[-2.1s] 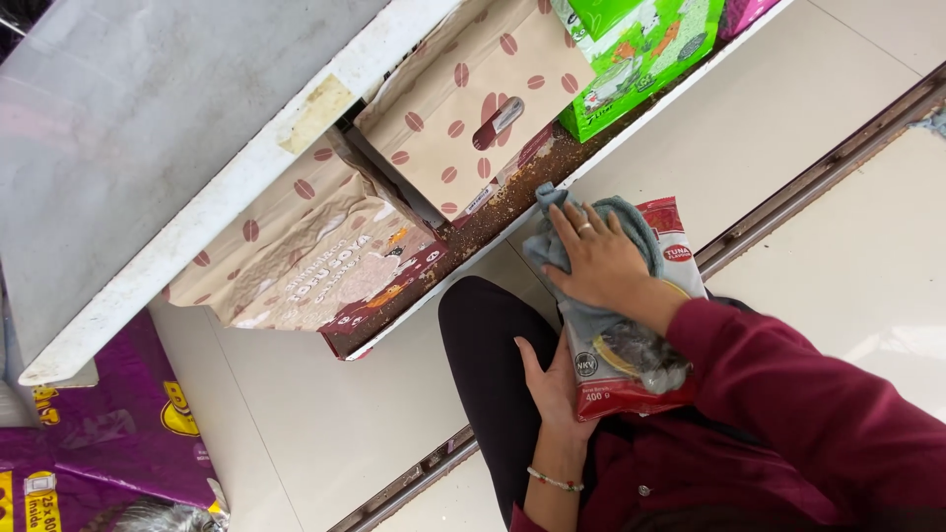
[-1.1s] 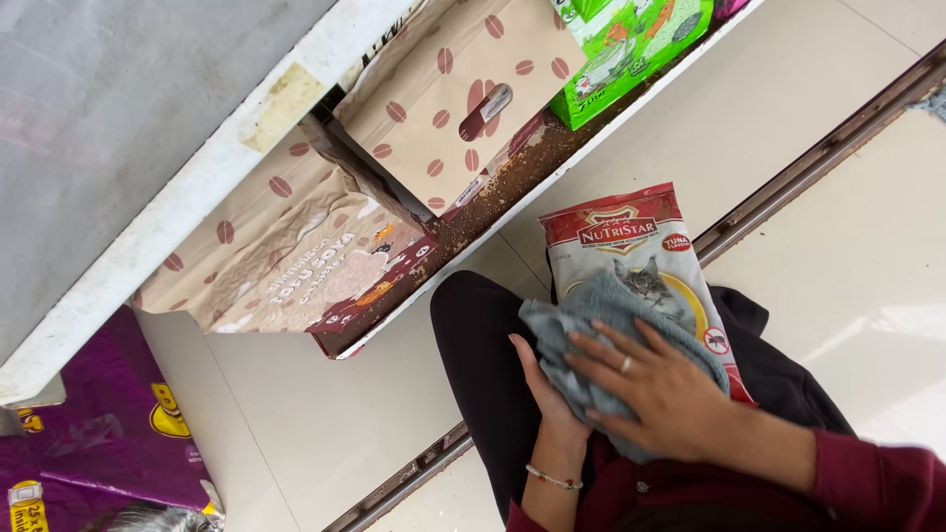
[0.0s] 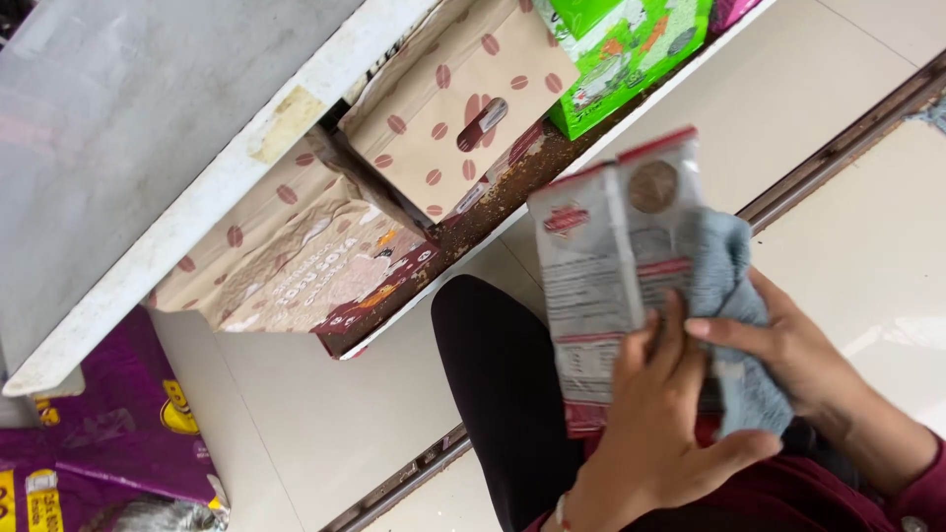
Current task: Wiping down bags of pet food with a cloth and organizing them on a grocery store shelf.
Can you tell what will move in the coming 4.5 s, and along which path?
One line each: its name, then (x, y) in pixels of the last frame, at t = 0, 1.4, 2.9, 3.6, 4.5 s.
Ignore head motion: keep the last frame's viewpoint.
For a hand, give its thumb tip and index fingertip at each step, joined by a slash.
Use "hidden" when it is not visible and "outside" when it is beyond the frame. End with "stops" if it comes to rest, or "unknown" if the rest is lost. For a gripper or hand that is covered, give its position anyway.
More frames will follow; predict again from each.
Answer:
red and silver NutriStar cat food bag: (628, 288) (643, 339) (647, 343) (646, 334) (654, 324)
blue-grey cleaning cloth: (732, 318) (636, 260) (614, 284) (616, 280) (634, 333)
left hand: (756, 436)/(710, 321) (620, 369)/(601, 326) (533, 350)/(605, 323) (520, 352)/(599, 322) (535, 348)/(589, 326)
right hand: (704, 332)/(692, 284) (596, 261)/(609, 213) (571, 307)/(562, 258) (568, 308)/(563, 255) (588, 378)/(575, 320)

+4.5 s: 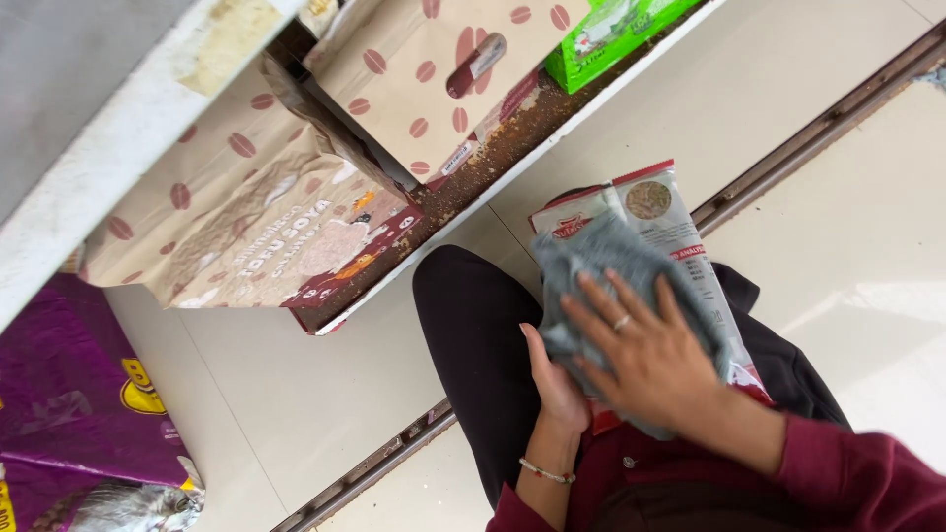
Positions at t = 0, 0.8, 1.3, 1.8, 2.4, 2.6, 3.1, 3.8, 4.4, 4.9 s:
red and silver NutriStar cat food bag: (643, 299) (635, 296) (618, 299) (631, 294) (623, 300) (629, 300) (617, 301) (632, 298) (650, 292) (628, 291)
blue-grey cleaning cloth: (624, 310) (614, 334) (593, 226) (616, 265) (613, 273) (624, 290) (586, 236) (621, 231) (643, 227) (635, 333)
left hand: (520, 328)/(575, 303) (522, 335)/(574, 307) (517, 327)/(566, 306) (520, 328)/(571, 308) (512, 336)/(565, 306) (515, 334)/(571, 304) (512, 330)/(567, 304) (524, 324)/(571, 295) (578, 321)/(588, 299) (564, 332)/(596, 320)
right hand: (576, 359)/(562, 299) (572, 409)/(554, 344) (546, 240)/(542, 198) (566, 304)/(556, 245) (575, 321)/(553, 257) (591, 340)/(560, 278) (540, 278)/(533, 208) (572, 237)/(569, 189) (593, 224)/(601, 179) (589, 375)/(573, 304)

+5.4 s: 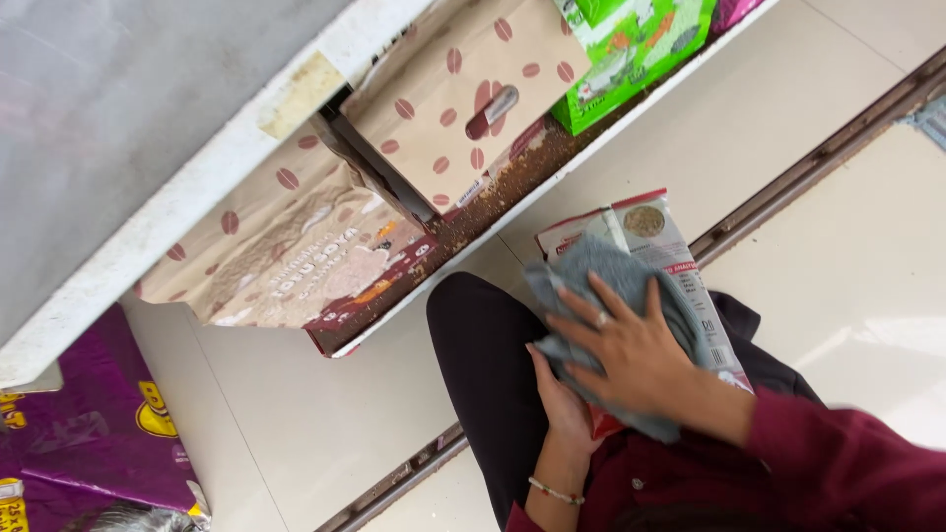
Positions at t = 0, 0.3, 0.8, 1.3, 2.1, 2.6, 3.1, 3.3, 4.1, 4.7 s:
red and silver NutriStar cat food bag: (639, 315) (638, 308) (636, 309) (639, 315) (612, 319) (623, 314) stops
blue-grey cleaning cloth: (613, 328) (627, 345) (632, 341) (623, 251) (592, 267) (657, 318) (623, 345) (653, 349) (660, 345) (613, 336)
left hand: (530, 354)/(591, 332) (530, 347)/(595, 326) (572, 349)/(597, 338) (575, 346)/(596, 330) (548, 343)/(588, 330) (529, 346)/(590, 322) stops
right hand: (570, 370)/(555, 314) (588, 394)/(573, 329) (590, 386)/(575, 324) (599, 252)/(606, 204) (534, 282)/(538, 235) (617, 328)/(606, 270) (574, 385)/(552, 329) (608, 382)/(589, 320) (607, 381)/(587, 327) (567, 372)/(545, 326)

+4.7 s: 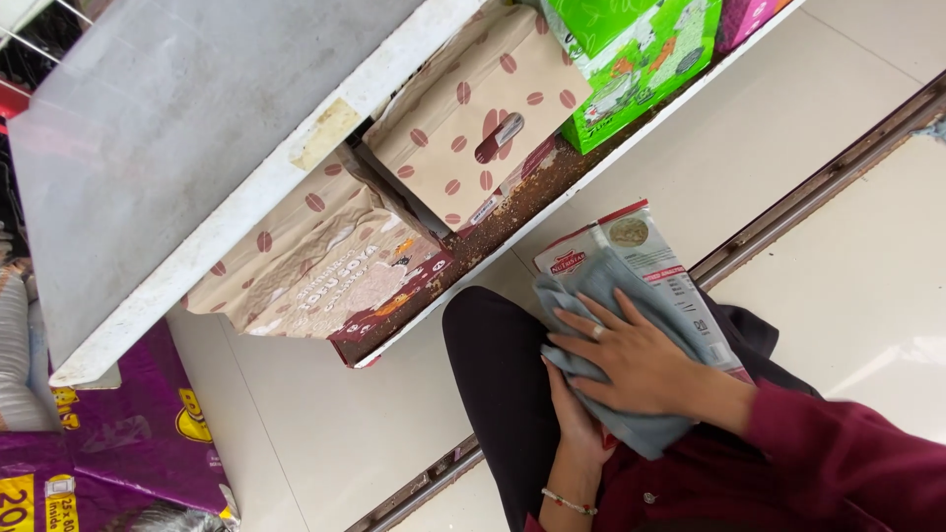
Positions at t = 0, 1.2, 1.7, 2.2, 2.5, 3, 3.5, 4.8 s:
red and silver NutriStar cat food bag: (636, 322) (679, 309) (569, 307) outside outside outside outside outside
blue-grey cleaning cloth: (621, 347) (719, 283) (719, 283) (719, 283) (719, 283) (719, 283) (719, 283) (723, 307)
left hand: (540, 359)/(603, 341) (749, 413)/(705, 324) (540, 417)/(482, 343) outside outside outside outside (475, 111)/(380, 23)
right hand: (576, 382)/(556, 337) (687, 339)/(625, 318) (671, 312)/(612, 253) outside outside outside outside (687, 276)/(678, 268)

